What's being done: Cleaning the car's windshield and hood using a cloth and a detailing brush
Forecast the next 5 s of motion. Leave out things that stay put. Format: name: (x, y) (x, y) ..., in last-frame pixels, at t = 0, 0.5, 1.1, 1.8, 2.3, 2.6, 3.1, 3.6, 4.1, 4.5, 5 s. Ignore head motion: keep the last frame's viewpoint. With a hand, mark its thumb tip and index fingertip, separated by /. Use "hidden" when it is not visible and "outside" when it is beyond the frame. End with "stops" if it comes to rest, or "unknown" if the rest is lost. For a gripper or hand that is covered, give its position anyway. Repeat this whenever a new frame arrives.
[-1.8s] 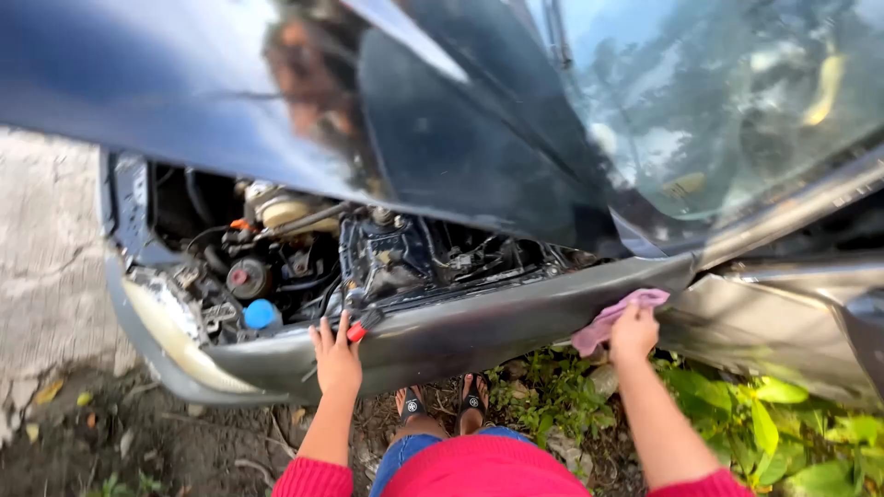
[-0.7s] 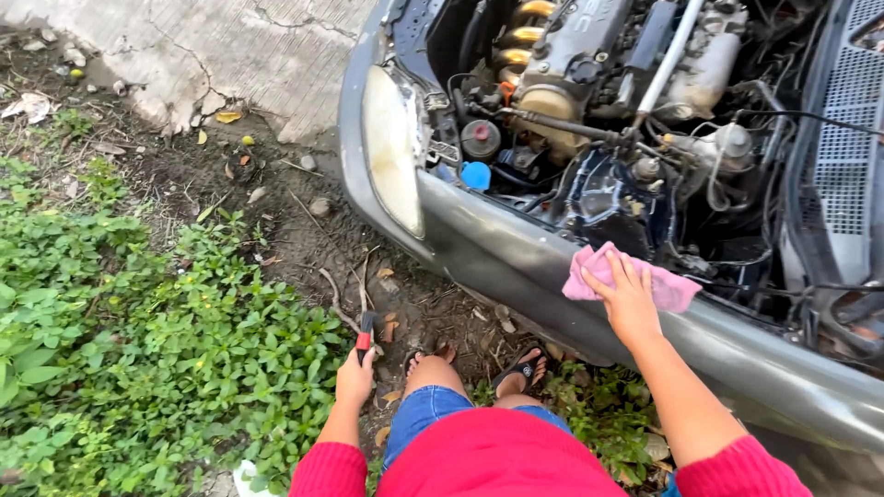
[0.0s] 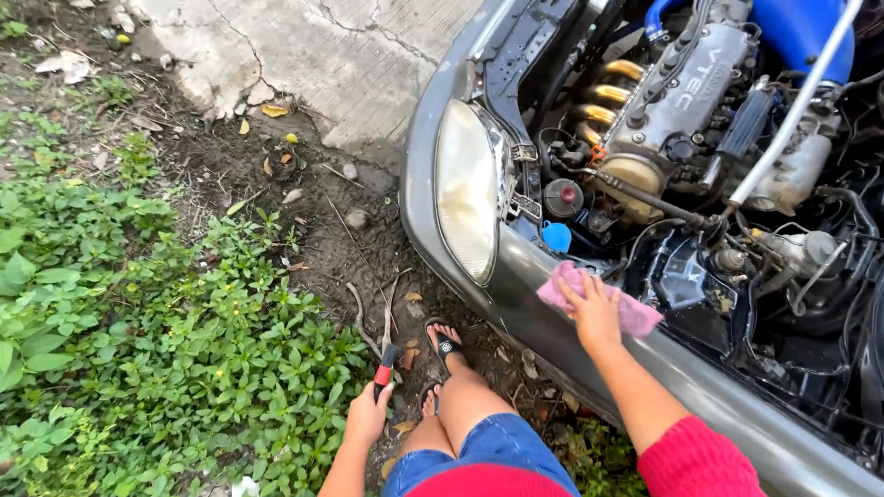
pink cloth: (598, 300) (539, 258) (532, 253) (421, 160) (437, 122) (443, 7) outside outside outside outside outside
black detailing brush with red collar: (383, 376) (416, 298) (379, 226) (221, 149) (307, 54) outside outside outside outside outside outside
left hand: (391, 385)/(385, 392) (424, 305)/(413, 316) (387, 234)/(375, 240) (219, 155)/(213, 163) (298, 59)/(302, 62) outside outside outside outside outside outside
right hand: (568, 310)/(556, 278) (519, 275)/(507, 242) (515, 265)/(502, 237) (430, 178)/(423, 152) (441, 136)/(445, 114) (448, 13)/outside outside outside outside outside outside

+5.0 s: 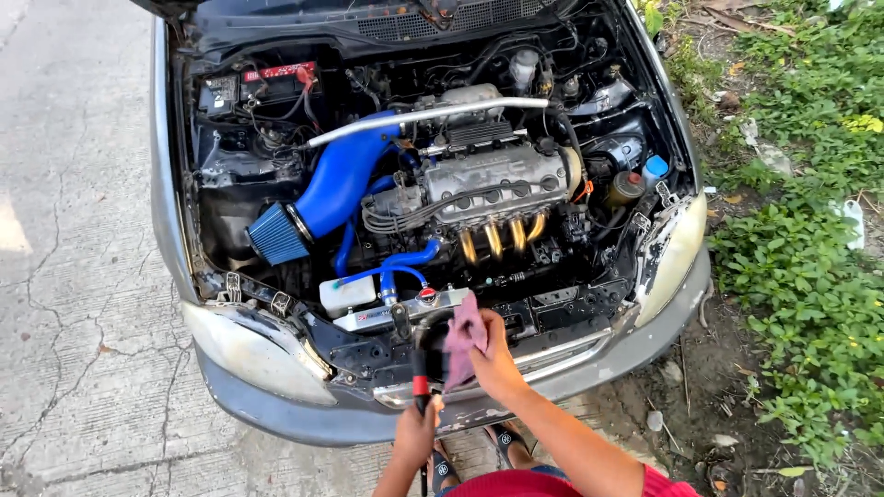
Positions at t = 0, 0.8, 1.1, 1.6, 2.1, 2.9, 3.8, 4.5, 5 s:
pink cloth: (464, 342) hidden hidden (509, 344) (502, 341) (490, 337) hidden (520, 372) (609, 382)
black detailing brush with red collar: (420, 385) (478, 367) (482, 375) (480, 380) (484, 385) (470, 385) (477, 387) (483, 398) (526, 417)
black water dipper: (447, 345) (520, 337) (520, 341) (519, 345) (527, 353) (515, 349) (521, 355) (528, 376) (577, 413)
left hand: (433, 402)/(432, 419) (496, 384)/(484, 411) (499, 390)/(491, 415) (498, 396)/(490, 418) (502, 403)/(494, 425) (489, 401)/(480, 423) (494, 404)/(481, 425) (496, 418)/(478, 439) (533, 442)/(506, 460)
right hand: (479, 350)/(474, 320) (497, 354)/(489, 328) (511, 341)/(503, 336) (528, 355)/(499, 352) (517, 379)/(496, 343) (496, 344)/(497, 333) (518, 342)/(509, 342) (519, 371)/(510, 355) (546, 420)/(554, 384)

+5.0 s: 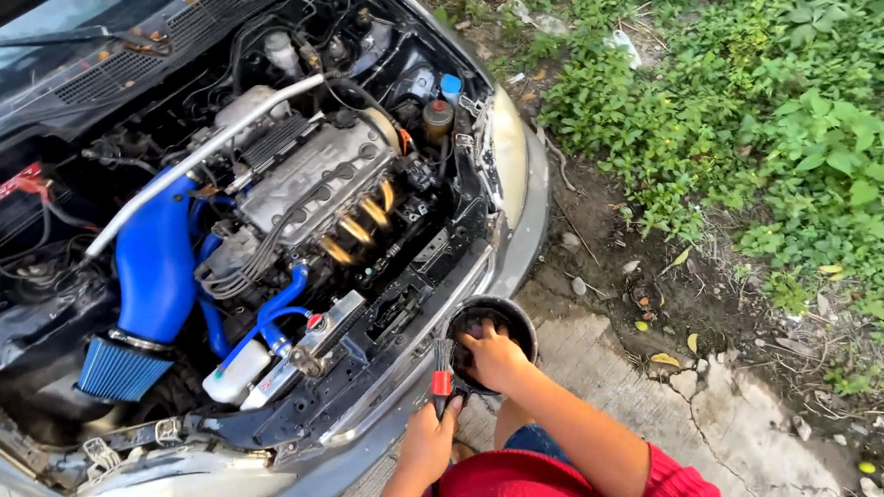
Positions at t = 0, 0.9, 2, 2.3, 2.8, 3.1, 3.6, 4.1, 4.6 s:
pink cloth: (493, 304) (615, 235) hidden hidden hidden (633, 222) (664, 213) (654, 229) (645, 242)
black detailing brush with red collar: (442, 382) (586, 267) (632, 227) (623, 224) (621, 229) stops
black water dipper: (489, 344) (627, 236) (687, 213) (674, 209) (671, 214) (670, 213) (670, 213) stops
left hand: (458, 399)/(446, 429) (605, 279)/(602, 296) (646, 242)/(624, 260) (637, 239)/(621, 259) (636, 244)/(618, 263) (633, 244)/(617, 266) (636, 244)/(626, 263) (636, 248)/(615, 269) (634, 248)/(615, 268)
right hand: (466, 369)/(458, 334) (611, 231)/(607, 236) (654, 195)/(656, 217) (663, 211)/(656, 218) (636, 238)/(619, 225) (643, 219)/(626, 215) (665, 202)/(656, 215) (638, 244)/(626, 223) (642, 226)/(641, 228)

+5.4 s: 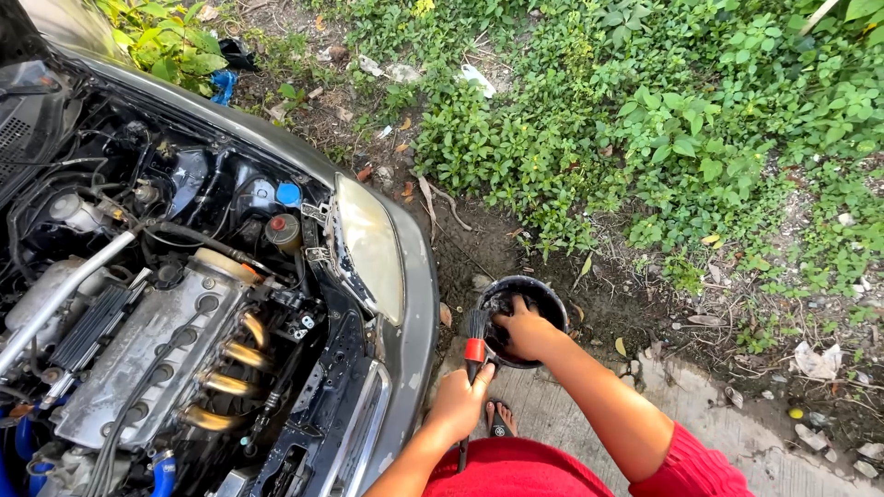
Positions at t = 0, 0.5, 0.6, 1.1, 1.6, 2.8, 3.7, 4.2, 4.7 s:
pink cloth: (506, 335) (502, 334) (497, 318) (495, 327) hidden (539, 197) (547, 209) (551, 209) (555, 209)
black detailing brush with red collar: (474, 351) (472, 351) (471, 350) (459, 342) (500, 294) (512, 231) (515, 229) (522, 234) (524, 231)
black water dipper: (521, 320) (518, 322) (516, 323) (501, 314) (541, 266) (546, 203) (555, 199) (564, 209) (564, 206)
left hand: (491, 365)/(477, 396) (488, 367)/(477, 394) (486, 367)/(478, 396) (473, 357)/(465, 385) (515, 306)/(511, 333) (528, 241)/(522, 265) (530, 238)/(524, 262) (537, 244)/(530, 269) (537, 241)/(530, 266)
right hand: (508, 349)/(493, 319) (497, 326)/(506, 325) (487, 311)/(505, 327) (484, 345)/(484, 304) (519, 288)/(506, 290) (558, 197)/(548, 191) (555, 204)/(542, 206) (544, 240)/(527, 231) (549, 209)/(535, 200)

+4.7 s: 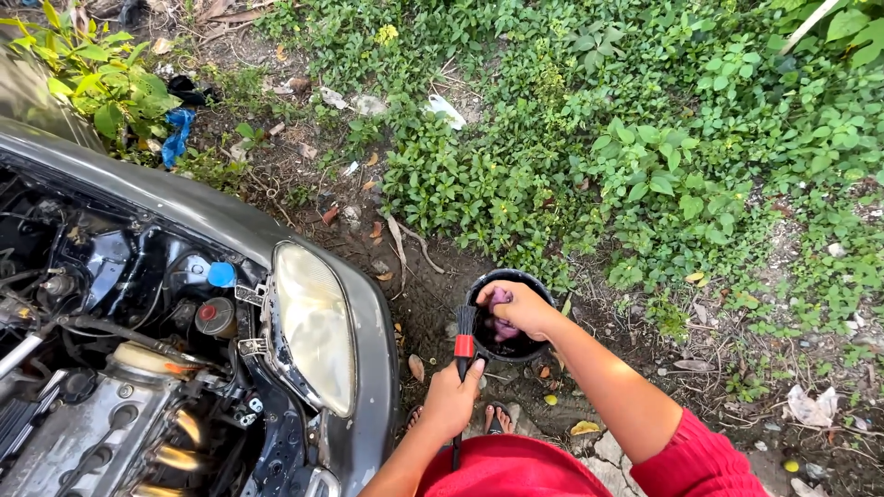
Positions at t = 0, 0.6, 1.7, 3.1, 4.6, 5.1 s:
pink cloth: (503, 313) (502, 312) (554, 306) (477, 269) (360, 315) (362, 318)
black detailing brush with red collar: (464, 347) (471, 352) (508, 351) (421, 323) (240, 338) (226, 346)
black water dipper: (510, 315) (515, 320) (547, 317) (451, 283) (240, 295) (233, 286)
left hand: (479, 361)/(472, 389) (487, 368)/(477, 392) (526, 363)/(522, 393) (436, 330)/(439, 357) (254, 331)/(260, 331) (239, 338)/(237, 338)
right hand: (496, 312)/(479, 303) (483, 298)/(506, 321) (538, 314)/(543, 300) (460, 264)/(459, 257) (346, 308)/(346, 302) (348, 309)/(349, 304)

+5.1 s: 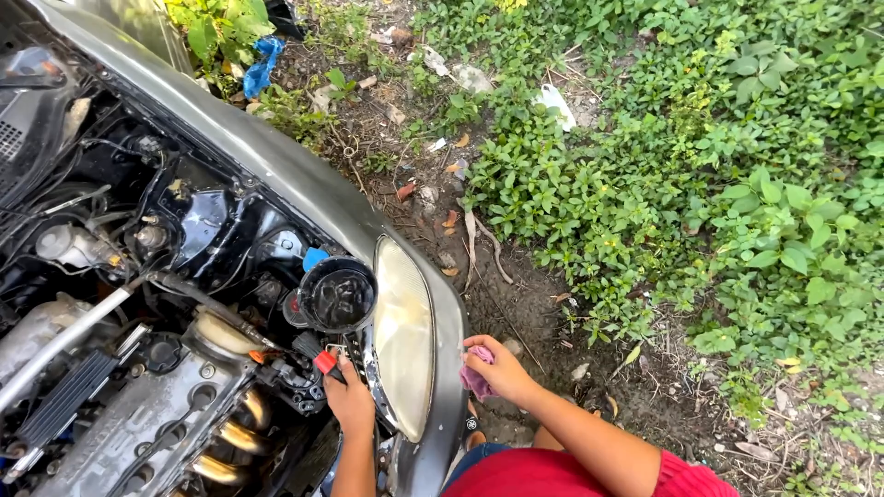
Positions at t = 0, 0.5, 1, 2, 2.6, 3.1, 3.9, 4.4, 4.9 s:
pink cloth: (478, 371) (460, 313) (512, 158) outside outside outside outside outside outside
black detailing brush with red collar: (325, 363) (352, 338) (484, 184) outside outside outside outside outside (155, 54)
left hand: (342, 359)/(333, 352) (372, 336)/(368, 323) (502, 178)/(492, 186) outside outside outside outside outside (152, 43)/(152, 52)
right hand: (465, 357)/(463, 348) (449, 282)/(445, 288) (522, 151)/(492, 143) outside outside outside outside outside outside

